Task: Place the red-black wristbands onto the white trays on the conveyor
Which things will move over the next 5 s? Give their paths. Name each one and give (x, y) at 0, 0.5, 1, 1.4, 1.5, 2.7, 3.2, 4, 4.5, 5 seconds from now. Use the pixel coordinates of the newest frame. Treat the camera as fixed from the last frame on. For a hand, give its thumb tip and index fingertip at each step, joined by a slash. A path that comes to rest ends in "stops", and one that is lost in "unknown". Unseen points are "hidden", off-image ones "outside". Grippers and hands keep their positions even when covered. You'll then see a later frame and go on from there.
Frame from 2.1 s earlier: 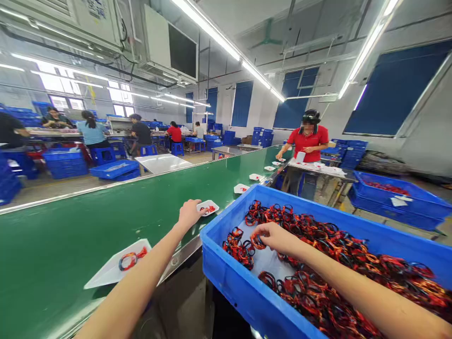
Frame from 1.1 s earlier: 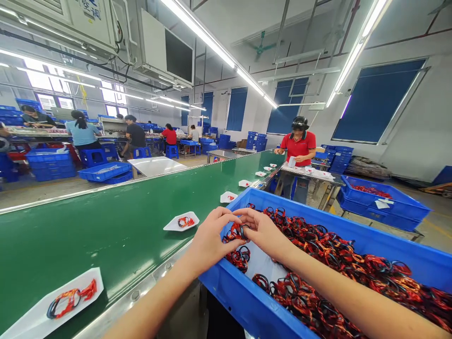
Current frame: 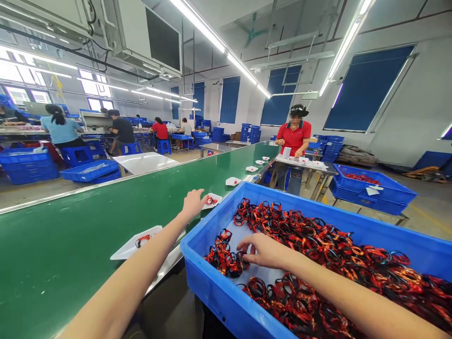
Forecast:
red-black wristband: (242, 257) (241, 223) (230, 219) (224, 213) (220, 210) (201, 193) (203, 202) (194, 213) stops
bunch of red-black wristbands: hidden hidden hidden hidden (222, 251) (222, 251) (221, 249) (250, 208) (220, 241) outside
left hand: (209, 195)/(206, 192) (235, 243)/(235, 214) (231, 235)/(230, 211) (220, 219)/(225, 205) (211, 210)/(221, 205) (191, 193)/(199, 192) (203, 191)/(203, 192) (233, 193)/(255, 208) (212, 210)/(238, 216) (115, 314)/(160, 306)
right hand: (246, 259)/(238, 255) (236, 220)/(233, 221) (232, 216)/(227, 213) (234, 213)/(224, 212) (231, 216)/(223, 211) (225, 290)/(216, 251) (232, 286)/(218, 256) (247, 202)/(244, 196) (229, 229)/(211, 220) (53, 314)/(68, 300)

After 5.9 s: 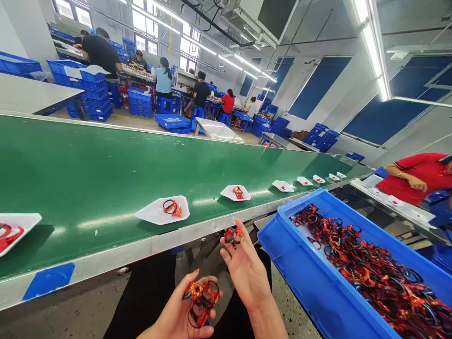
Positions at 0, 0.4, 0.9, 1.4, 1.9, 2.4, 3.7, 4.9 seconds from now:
bunch of red-black wristbands: (202, 299) (204, 302) (204, 304) (205, 305) (204, 303) (202, 301) (198, 284) (193, 285)
red-black wristband: (232, 236) (235, 242) (236, 243) (237, 245) (237, 241) (235, 240) (131, 215) (131, 215)
left hand: (201, 271)/(216, 277) (203, 273)/(217, 280) (203, 273)/(216, 281) (203, 274)/(217, 283) (202, 271)/(217, 282) (200, 271)/(215, 280) (192, 260)/(212, 262) (193, 259)/(212, 260)
right hand: (244, 238)/(238, 220) (234, 252)/(254, 225) (236, 252)/(259, 229) (238, 253)/(256, 228) (243, 242)/(236, 235) (238, 243)/(232, 235) (239, 220)/(240, 209) (228, 260)/(221, 254)

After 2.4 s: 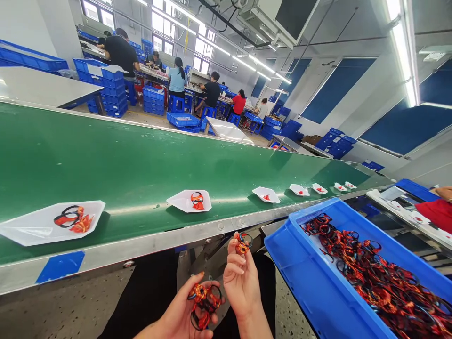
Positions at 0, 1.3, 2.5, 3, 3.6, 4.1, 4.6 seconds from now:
bunch of red-black wristbands: (204, 303) (201, 285) (196, 286) (198, 295) (197, 292) (196, 290) (193, 283)
red-black wristband: (242, 245) (140, 209) stops
red-black wristband: hidden hidden (225, 265) (224, 268) (222, 271) (220, 265) (244, 198)
left hand: (203, 272)/(218, 283) (197, 260)/(216, 265) (197, 259)/(216, 262) (201, 269)/(223, 271) (201, 264)/(219, 270) (199, 262)/(217, 265) (192, 252)/(205, 276)
right hand: (244, 247)/(239, 238) (247, 224)/(248, 212) (233, 264)/(226, 257) (228, 267)/(221, 267) (229, 269)/(227, 260) (229, 266)/(227, 258) (246, 203)/(247, 194)

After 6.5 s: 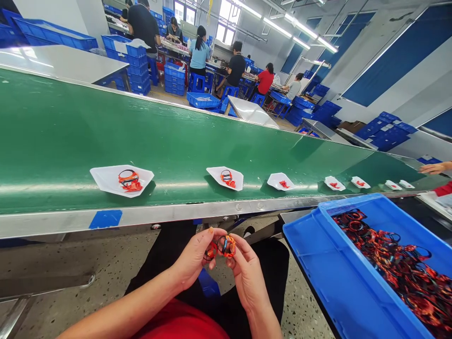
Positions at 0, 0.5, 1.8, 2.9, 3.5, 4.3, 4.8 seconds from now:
red-black wristband: (227, 247) (230, 234) (244, 181) stops
red-black wristband: (210, 251) (209, 249) (230, 248) (228, 244) (229, 241) (232, 250) (233, 251)
left hand: (215, 229)/(226, 235) (211, 224)/(224, 228) (228, 245)/(232, 237) (225, 241)/(230, 237) (223, 240)/(228, 232) (232, 253)/(236, 263) (234, 253)/(236, 265)
right hand: (231, 245)/(230, 235) (238, 231)/(237, 222) (237, 245)/(232, 235) (236, 245)/(230, 236) (237, 248)/(234, 235) (238, 256)/(234, 242) (239, 257)/(234, 244)

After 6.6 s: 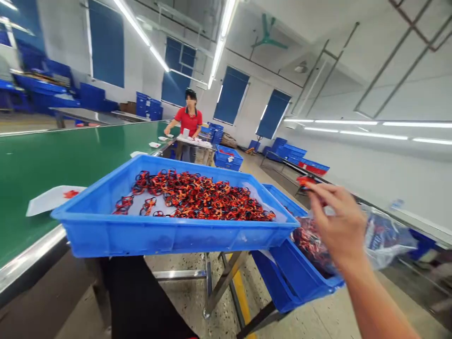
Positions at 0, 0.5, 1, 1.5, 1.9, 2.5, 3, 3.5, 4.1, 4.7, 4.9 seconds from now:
bunch of red-black wristbands: hidden hidden (196, 197) (160, 182) hidden hidden hidden hidden hidden hidden hidden
right hand: (308, 194)/(304, 182) (276, 203)/(272, 195) (195, 202)/(190, 192) (154, 189)/(156, 174) unknown

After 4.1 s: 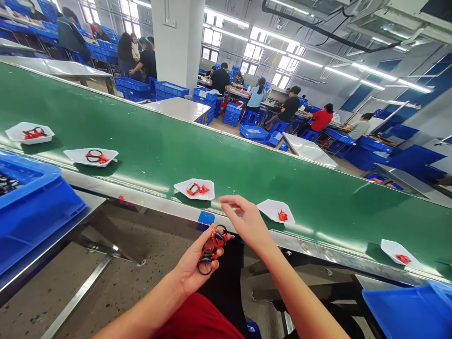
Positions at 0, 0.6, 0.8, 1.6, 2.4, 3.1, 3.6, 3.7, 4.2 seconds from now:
bunch of red-black wristbands: (213, 249) (229, 267) (230, 267) (236, 269) hidden hidden hidden hidden hidden
red-black wristband: hidden (258, 246) (259, 247) (202, 185) stops
red-black wristband: hidden hidden hidden hidden (263, 258) (269, 262) (271, 262) (278, 254) (314, 223)
red-black wristband: hidden hidden hidden hidden (240, 281) hidden hidden hidden (246, 268)
left hand: (214, 227)/(222, 230) (239, 237)/(246, 242) (240, 239)/(247, 243) (239, 234)/(253, 250) (259, 254)/(262, 247) (270, 269)/(266, 251) (271, 270)/(265, 246) (266, 259)/(262, 242) (241, 233)/(257, 244)
right hand: (223, 206)/(218, 202) (262, 247)/(257, 240) (261, 249)/(257, 241) (247, 260)/(239, 251) (267, 269)/(265, 247) (270, 272)/(278, 247) (274, 275)/(284, 250) (281, 264)/(290, 241) (257, 279)/(259, 253)

